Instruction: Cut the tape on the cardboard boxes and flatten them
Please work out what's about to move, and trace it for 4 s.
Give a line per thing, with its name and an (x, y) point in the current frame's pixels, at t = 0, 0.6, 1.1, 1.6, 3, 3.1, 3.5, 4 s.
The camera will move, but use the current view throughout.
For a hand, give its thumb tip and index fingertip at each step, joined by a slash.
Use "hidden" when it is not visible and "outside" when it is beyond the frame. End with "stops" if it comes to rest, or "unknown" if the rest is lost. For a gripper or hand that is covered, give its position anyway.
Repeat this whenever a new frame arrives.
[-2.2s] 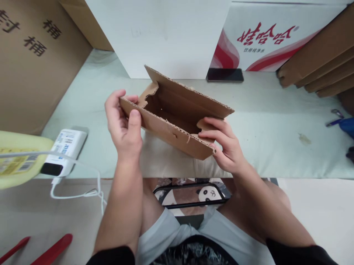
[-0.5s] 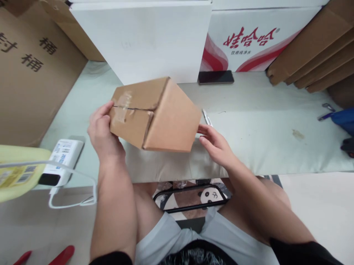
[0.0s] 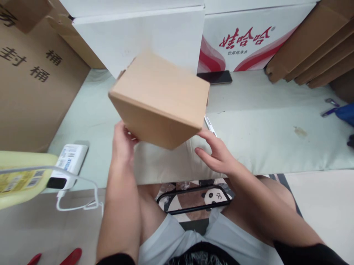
small brown cardboard box: (160, 102) (189, 107) (174, 109) (168, 114) (200, 126) (201, 126) (197, 126) (196, 126)
white utility knife: (210, 126) (210, 126) (210, 126) (210, 126) (259, 118) (251, 124) (225, 142) (219, 141)
left hand: (125, 118)/(134, 124) (173, 126)/(172, 140) (157, 129)/(151, 122) (157, 133)/(158, 114) (185, 149)/(191, 129) stops
right hand: (196, 150)/(188, 130) (214, 135)/(213, 119) (201, 145)/(193, 130) (202, 143)/(203, 119) (248, 135)/(252, 126) unknown

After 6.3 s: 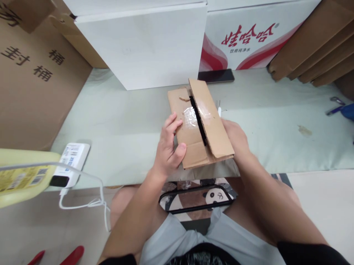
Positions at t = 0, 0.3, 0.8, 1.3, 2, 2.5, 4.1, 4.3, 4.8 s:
small brown cardboard box: (200, 124) (201, 124) (201, 124) (208, 119) (199, 140) (186, 134) (167, 115) (164, 109) (162, 102)
white utility knife: (220, 112) hidden hidden hidden hidden (211, 108) stops
left hand: (185, 146)/(183, 122) (185, 146)/(183, 122) (186, 144)/(183, 122) (167, 138)/(155, 114) (153, 141)/(160, 133) (136, 149)/(161, 141) (108, 117)/(121, 116) (98, 116)/(115, 112) (99, 114)/(115, 109)
right hand: (215, 125)/(212, 124) (214, 125)/(213, 126) (207, 160)/(208, 126) unknown

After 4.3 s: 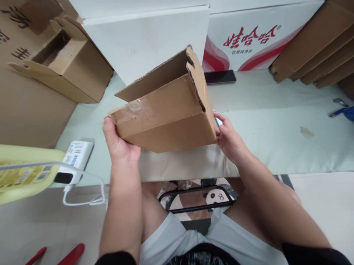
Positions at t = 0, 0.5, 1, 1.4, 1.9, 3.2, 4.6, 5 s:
small brown cardboard box: (166, 109) (165, 102) (161, 98) (165, 100) (165, 99) (156, 91) (188, 114) (184, 114)
left hand: (103, 114)/(119, 111) (103, 113)/(119, 108) (100, 113)/(114, 108) (101, 114)/(118, 108) (100, 114)/(116, 108) (88, 117)/(108, 104) (170, 138)/(144, 108) (167, 135)/(139, 107)
right hand: (217, 124)/(211, 115) (219, 123)/(209, 117) (225, 125)/(213, 129) (225, 128)/(202, 127) (221, 129)/(206, 121) (232, 130)/(225, 119) (222, 125)/(230, 132) (219, 127)/(226, 132)

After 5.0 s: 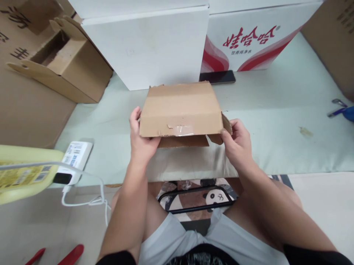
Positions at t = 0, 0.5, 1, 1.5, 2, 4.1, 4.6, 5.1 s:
small brown cardboard box: (184, 114) (194, 114) (195, 110) (197, 108) (201, 128) (353, 37) (282, 75) (282, 75)
black smartphone: (217, 77) (217, 77) (217, 77) (217, 77) (217, 77) (217, 77) (217, 77) (191, 85)
left hand: (167, 135)/(138, 107) (156, 139)/(157, 112) (167, 148)/(180, 132) (182, 161)/(187, 135) (157, 130)/(155, 121) (130, 118)/(132, 120) (121, 118)/(127, 124) (125, 119)/(130, 129)
right hand: (218, 127)/(226, 132) (226, 122)/(230, 121) (242, 117)/(232, 117) (218, 125)/(222, 120) (240, 116)/(236, 111) (334, 80)/(346, 74) (225, 101)/(224, 91) (207, 93)/(207, 85)

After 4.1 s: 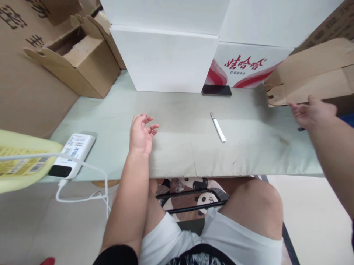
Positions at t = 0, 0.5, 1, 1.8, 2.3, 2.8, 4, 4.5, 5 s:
small brown cardboard box: (313, 76) (270, 94) stops
black smartphone: (216, 90) (216, 90) (211, 95) (212, 108) (212, 108) (212, 103) (215, 103) stops
small brown cardboard box with handle tabs: (77, 60) (77, 60) (77, 60) (77, 60) (77, 60) (77, 60) (119, 109) (161, 154) (164, 148)
left hand: (146, 115)/(145, 117) (139, 114)/(141, 120) (142, 115)/(145, 125) (142, 118)/(145, 127) (141, 119)/(144, 126) (132, 117)/(136, 124) (36, 123)/(39, 129) (148, 118)/(133, 98) (121, 117)/(113, 107)
right hand: (302, 103)/(309, 100) (223, 110)/(223, 102) (207, 102)/(208, 95) (207, 116)/(205, 102) (206, 117)/(205, 103) (199, 112)/(198, 99) (142, 127)/(139, 131) (192, 201)/(198, 196) (217, 172)/(203, 170)

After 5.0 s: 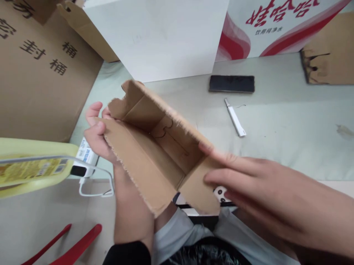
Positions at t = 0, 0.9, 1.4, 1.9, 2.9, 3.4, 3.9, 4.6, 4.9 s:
white utility knife: (235, 118) (235, 118) (235, 118) (235, 118) (236, 106) (223, 116) (233, 112) (233, 127) (224, 131)
small brown cardboard box with handle tabs: (163, 151) (163, 130) (174, 133) (156, 110) (197, 143) (159, 94) (180, 76) (205, 108) (197, 110)
left hand: (103, 122)/(97, 109) (148, 119)/(123, 100) (144, 116)/(147, 106) unknown
right hand: (227, 193)/(206, 189) (207, 141)/(199, 127) (217, 138)/(206, 120) (209, 131)/(203, 118) (237, 119)/(225, 107) (219, 130)/(217, 113) (218, 139)/(223, 106) (219, 143)/(220, 128) (212, 145)/(210, 132)

